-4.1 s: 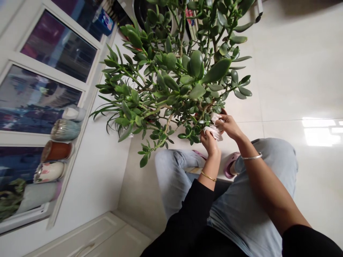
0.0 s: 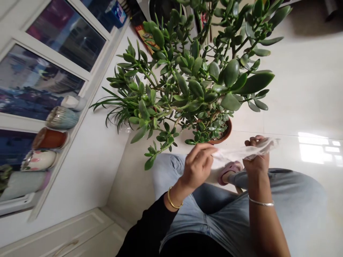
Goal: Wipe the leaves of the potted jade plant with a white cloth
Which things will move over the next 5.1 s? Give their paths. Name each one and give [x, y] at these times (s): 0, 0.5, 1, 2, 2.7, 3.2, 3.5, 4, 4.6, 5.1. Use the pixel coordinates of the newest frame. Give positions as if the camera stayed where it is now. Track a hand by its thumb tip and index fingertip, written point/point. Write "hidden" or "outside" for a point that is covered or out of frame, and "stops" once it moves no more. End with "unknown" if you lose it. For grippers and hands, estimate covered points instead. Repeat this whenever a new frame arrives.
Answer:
white cloth: [244, 151] [256, 152] [249, 144] [218, 135] [218, 134] [221, 132] [220, 130] [221, 129] [240, 137] [227, 120]
left hand: [209, 156]/[222, 150] [212, 141]/[222, 129] [212, 125]/[222, 120] [214, 126]/[222, 126] [213, 125]/[221, 125] [218, 128]/[220, 126] [218, 127]/[219, 126] [217, 125]/[218, 124] [210, 124]/[214, 123] [210, 122]/[218, 119]

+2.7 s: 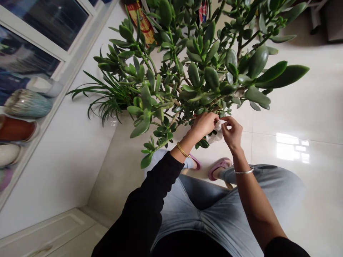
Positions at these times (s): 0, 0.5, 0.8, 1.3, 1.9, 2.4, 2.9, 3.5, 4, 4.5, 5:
white cloth: [217, 131] [219, 129] [218, 128] [220, 127] [240, 136] [225, 118] [223, 124] [221, 127] [219, 122] [219, 124] [234, 138]
left hand: [212, 122]/[220, 123] [217, 125]/[218, 124] [216, 124]/[218, 123] [216, 122]/[217, 121] [209, 121]/[213, 120] [209, 119]/[216, 117] [212, 119]/[216, 121] [211, 118]/[216, 115] [210, 118]/[216, 116] [210, 118]/[215, 116] [209, 119]/[214, 122]
right hand: [222, 125]/[220, 121] [223, 122]/[224, 121] [217, 122]/[220, 122] [221, 121]/[222, 120] [251, 124]/[247, 129] [223, 119]/[227, 121] [218, 122]/[219, 119] [217, 124]/[215, 121] [217, 123]/[215, 121] [218, 120]/[221, 123] [233, 131]/[234, 132]

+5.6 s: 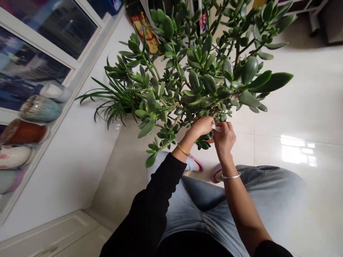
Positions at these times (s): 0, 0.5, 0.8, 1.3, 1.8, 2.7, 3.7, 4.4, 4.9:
white cloth: [217, 128] [217, 127] [218, 127] [227, 137] [219, 137] [217, 136] [221, 129] [218, 127] [216, 129]
left hand: [210, 124]/[215, 126] [210, 125]/[215, 127] [211, 124]/[216, 127] [207, 125]/[215, 126] [212, 150]/[224, 151] [211, 140]/[213, 135] [208, 132]/[211, 130] [206, 131]/[211, 129] [204, 132]/[209, 131]
right hand: [216, 128]/[215, 126] [219, 128]/[217, 126] [218, 127]/[218, 126] [228, 134]/[230, 134] [215, 136]/[217, 138] [212, 136]/[215, 136] [219, 124]/[218, 126] [222, 125]/[219, 124] [219, 126]/[218, 128]

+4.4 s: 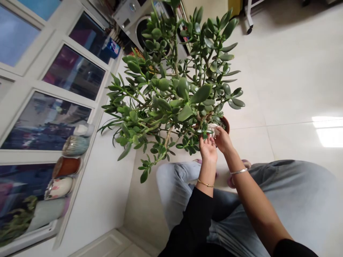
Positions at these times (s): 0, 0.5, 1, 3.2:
white cloth: [213, 130] [211, 133] [209, 128] [235, 173]
left hand: [201, 136]/[205, 135] [199, 138]/[203, 136] [199, 139]/[202, 137] [226, 186]/[228, 183]
right hand: [216, 127]/[213, 127] [213, 129]/[214, 131] [208, 125]/[206, 127] [242, 162]/[239, 156]

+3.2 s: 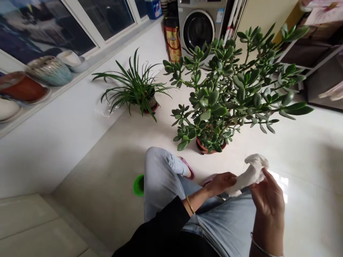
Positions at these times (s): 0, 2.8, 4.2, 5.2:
white cloth: [250, 173] [218, 128] [215, 122] [218, 123]
left hand: [238, 181]/[236, 180] [204, 127]/[201, 119] [204, 125]/[199, 108] [207, 127]/[200, 105]
right hand: [262, 167]/[258, 162] [208, 128]/[209, 129] [209, 121]/[210, 128] [208, 121]/[211, 126]

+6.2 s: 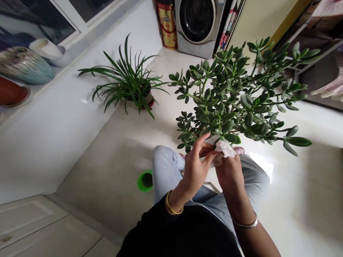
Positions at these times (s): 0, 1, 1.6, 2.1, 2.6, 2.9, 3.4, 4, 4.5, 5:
white cloth: [223, 150] [223, 156] [224, 150] [225, 157] [236, 154] [236, 145] [237, 150] [232, 150] [230, 140] [230, 139]
left hand: [218, 152]/[211, 134] [211, 144]/[219, 147] [219, 148]/[219, 152] [218, 143]/[218, 148] [219, 145]/[215, 144] [218, 145]/[216, 134] [215, 143]/[216, 127] [210, 142]/[212, 128] [210, 143]/[216, 130] [212, 143]/[216, 129]
right hand: [215, 152]/[217, 146] [220, 155]/[221, 151] [223, 149]/[226, 156] [217, 160]/[219, 157] [234, 156]/[236, 149] [226, 150]/[232, 139] [227, 152]/[237, 140] [223, 144]/[236, 138] [214, 144]/[227, 138] [223, 142]/[229, 148]

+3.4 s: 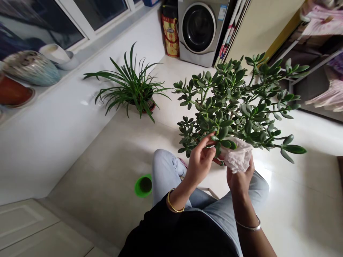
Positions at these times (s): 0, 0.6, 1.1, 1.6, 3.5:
white cloth: [237, 155] [232, 155] [231, 145] [230, 143] [260, 161]
left hand: [216, 147]/[217, 132] [211, 146]/[213, 133] [212, 148]/[217, 135] [214, 148]/[218, 134] [222, 155]/[219, 145]
right hand: [228, 157]/[237, 145] [224, 149]/[236, 143] [215, 148]/[228, 143] [224, 146]/[230, 152] [249, 162]/[259, 154]

